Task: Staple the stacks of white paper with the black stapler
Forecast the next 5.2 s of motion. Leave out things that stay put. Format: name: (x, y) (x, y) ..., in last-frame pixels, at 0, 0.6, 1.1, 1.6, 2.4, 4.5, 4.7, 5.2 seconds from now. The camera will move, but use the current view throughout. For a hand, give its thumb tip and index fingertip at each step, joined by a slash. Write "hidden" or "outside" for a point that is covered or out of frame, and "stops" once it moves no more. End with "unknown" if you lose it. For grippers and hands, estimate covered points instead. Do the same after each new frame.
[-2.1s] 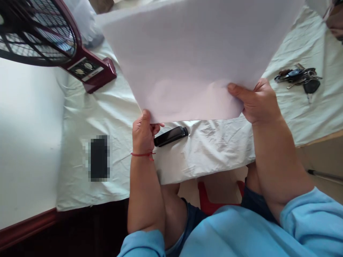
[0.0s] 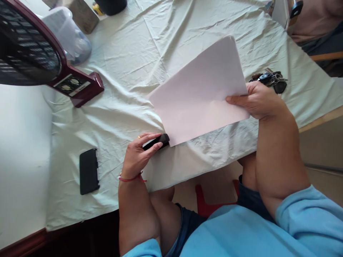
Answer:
stack of white paper: (201, 95) (200, 94) (204, 67) (184, 84) (181, 84) (172, 101) (169, 103) (166, 105)
black stapler: (156, 143) (158, 143) (166, 148) stops
left hand: (163, 142)/(162, 135) (166, 142)/(167, 138) (151, 130)/(156, 135) (155, 128)/(151, 140) (147, 128)/(145, 140) (137, 127)/(134, 132) (127, 126)/(133, 126) (107, 130)/(124, 125)
right hand: (221, 100)/(226, 99) (221, 97)/(226, 97) (222, 88)/(231, 79) (207, 92)/(215, 87) (209, 90)/(216, 83) (202, 104)/(215, 87) (202, 104)/(212, 87) (200, 105)/(211, 90)

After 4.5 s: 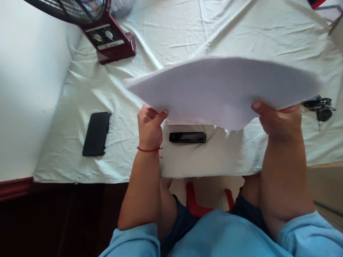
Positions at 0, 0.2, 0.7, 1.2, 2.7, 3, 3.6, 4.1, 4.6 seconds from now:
stack of white paper: (217, 91) (211, 91) (208, 92) (210, 72) (231, 75) (239, 71) (250, 97) (261, 107) (256, 105)
left hand: (170, 105)/(161, 110) (164, 99)/(163, 103) (146, 96)/(156, 98) (163, 103)/(158, 101) (176, 100)/(170, 113) (183, 107)/(177, 113) (189, 126)/(189, 122) (194, 140)/(195, 134) (192, 135)/(193, 130)
right hand: (248, 104)/(263, 92) (242, 104)/(257, 90) (240, 105)/(254, 94) (243, 99)/(251, 95) (252, 96)/(258, 91) (261, 96)/(269, 90) (268, 108)/(273, 103) (278, 116)/(282, 114) (273, 114)/(278, 112)

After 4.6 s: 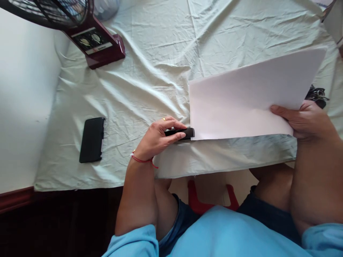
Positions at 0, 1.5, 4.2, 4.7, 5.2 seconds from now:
stack of white paper: (249, 100) (222, 77) (196, 98) (199, 93) (203, 88)
black stapler: (179, 133) (186, 139) stops
left hand: (186, 134)/(187, 130) (166, 107)/(172, 108) (166, 118)/(167, 120) unknown
right hand: (266, 108)/(272, 106) (246, 95)/(249, 89) (234, 94)/(231, 101) unknown

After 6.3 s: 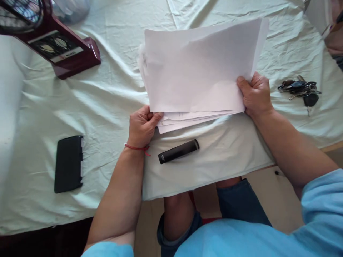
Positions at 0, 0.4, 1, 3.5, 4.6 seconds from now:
stack of white paper: (201, 73) (204, 72) (205, 71) (202, 77) (207, 77)
black stapler: (178, 151) (178, 151) (178, 151) (178, 151) (174, 143)
left hand: (165, 112)/(160, 115) (171, 119)/(163, 113) unknown
right hand: (234, 78)/(235, 73) (236, 76)/(236, 72) (235, 77)/(236, 72) (224, 101)/(223, 93) (227, 92)/(228, 89)

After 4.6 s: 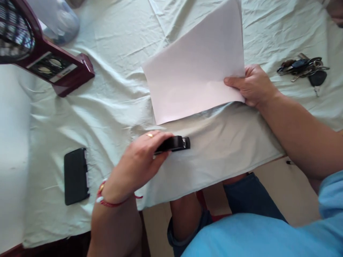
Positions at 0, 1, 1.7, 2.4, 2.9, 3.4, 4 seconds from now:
stack of white paper: (198, 71) (203, 65) (197, 75) (198, 70) (199, 58) (196, 68) (198, 64)
black stapler: (171, 144) (144, 127) (142, 126) (162, 130) (158, 131) stops
left hand: (166, 148)/(174, 137) (140, 133)/(149, 118) (147, 122)/(152, 119) (160, 124)/(160, 116) (140, 100)/(146, 103) (151, 106)/(146, 117) (153, 109)/(146, 114)
right hand: (222, 83)/(222, 80) (223, 80)/(227, 75) (221, 85)/(221, 82) (218, 81)/(223, 82) (224, 76)/(225, 72) (222, 81)/(221, 75) (223, 80)/(224, 73)

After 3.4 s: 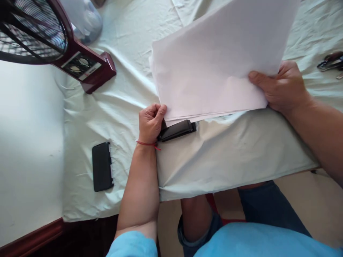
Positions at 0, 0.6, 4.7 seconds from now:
stack of white paper: (220, 64) (223, 60) (199, 106)
left hand: (171, 105)/(163, 116) (172, 109)/(164, 112) (169, 109)/(167, 105)

